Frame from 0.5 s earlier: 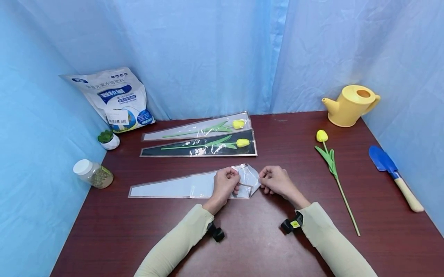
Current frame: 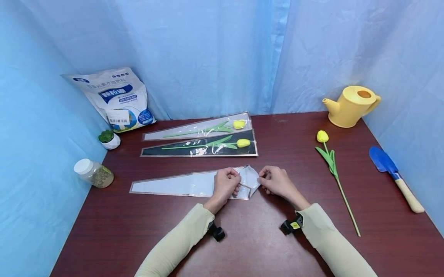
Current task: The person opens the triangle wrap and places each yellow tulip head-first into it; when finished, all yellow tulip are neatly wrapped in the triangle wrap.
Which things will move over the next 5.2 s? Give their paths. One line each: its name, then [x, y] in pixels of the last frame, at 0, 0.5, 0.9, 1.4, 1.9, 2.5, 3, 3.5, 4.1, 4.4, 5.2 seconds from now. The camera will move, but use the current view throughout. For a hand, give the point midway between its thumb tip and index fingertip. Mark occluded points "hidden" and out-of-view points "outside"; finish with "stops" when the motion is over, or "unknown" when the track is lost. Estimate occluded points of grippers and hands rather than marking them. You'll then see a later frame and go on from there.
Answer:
yellow tulip with green stem: [337, 177] [337, 177] [337, 177] [337, 177] [337, 178] [338, 178] [338, 177] [339, 177] [335, 169] [337, 166] [338, 158]
right hand: [262, 178] [274, 174] [306, 170] [338, 175] [342, 188] [344, 190] [344, 188] [341, 186] [333, 177] [332, 173] [327, 163]

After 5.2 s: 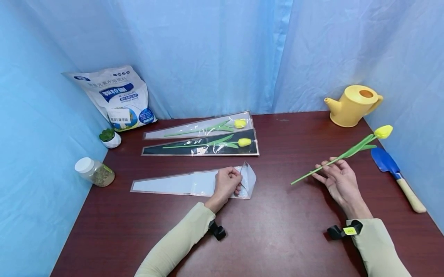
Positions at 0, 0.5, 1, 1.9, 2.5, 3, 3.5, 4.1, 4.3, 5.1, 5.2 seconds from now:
yellow tulip with green stem: [340, 158] [340, 159] [340, 160] [326, 157] [308, 156] [309, 156] [299, 157] [287, 158] [286, 158] [276, 161] [273, 161]
right hand: [329, 163] [325, 163] [324, 162] [309, 159] [290, 161] [290, 160] [282, 160] [275, 159] stops

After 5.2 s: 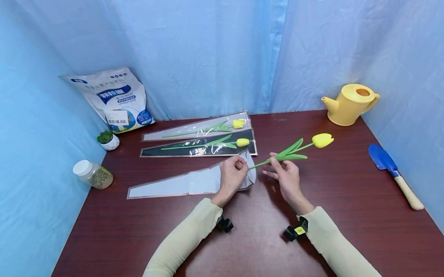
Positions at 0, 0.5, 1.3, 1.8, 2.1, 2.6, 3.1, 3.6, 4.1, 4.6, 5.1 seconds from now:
yellow tulip with green stem: [271, 161] [268, 161] [263, 163] [255, 166] [254, 165] [247, 169] [245, 169] [240, 171] [233, 173] [229, 175] [229, 175]
right hand: [275, 155] [281, 154] [280, 156] [274, 158] [278, 157] [270, 162] [274, 161] [275, 160] [268, 164] [263, 167] [264, 167]

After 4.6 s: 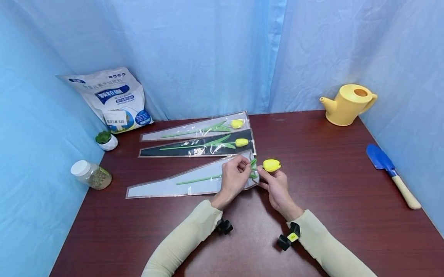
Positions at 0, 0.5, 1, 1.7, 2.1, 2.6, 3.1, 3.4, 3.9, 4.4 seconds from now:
white triangular flower wrap: [192, 182] [194, 182] [196, 180] [199, 179] stops
yellow tulip with green stem: [228, 175] [228, 175] [230, 174] [232, 172] [230, 171] [228, 171] [224, 172] [221, 173] [216, 174] [211, 176]
left hand: [253, 165] [256, 163] [241, 155] [233, 171] [231, 168] [231, 168] [232, 168] stops
right hand: [262, 167] [263, 167] [265, 166] [269, 162] [275, 156] [277, 155] [272, 157] [270, 158] [266, 162] [266, 159]

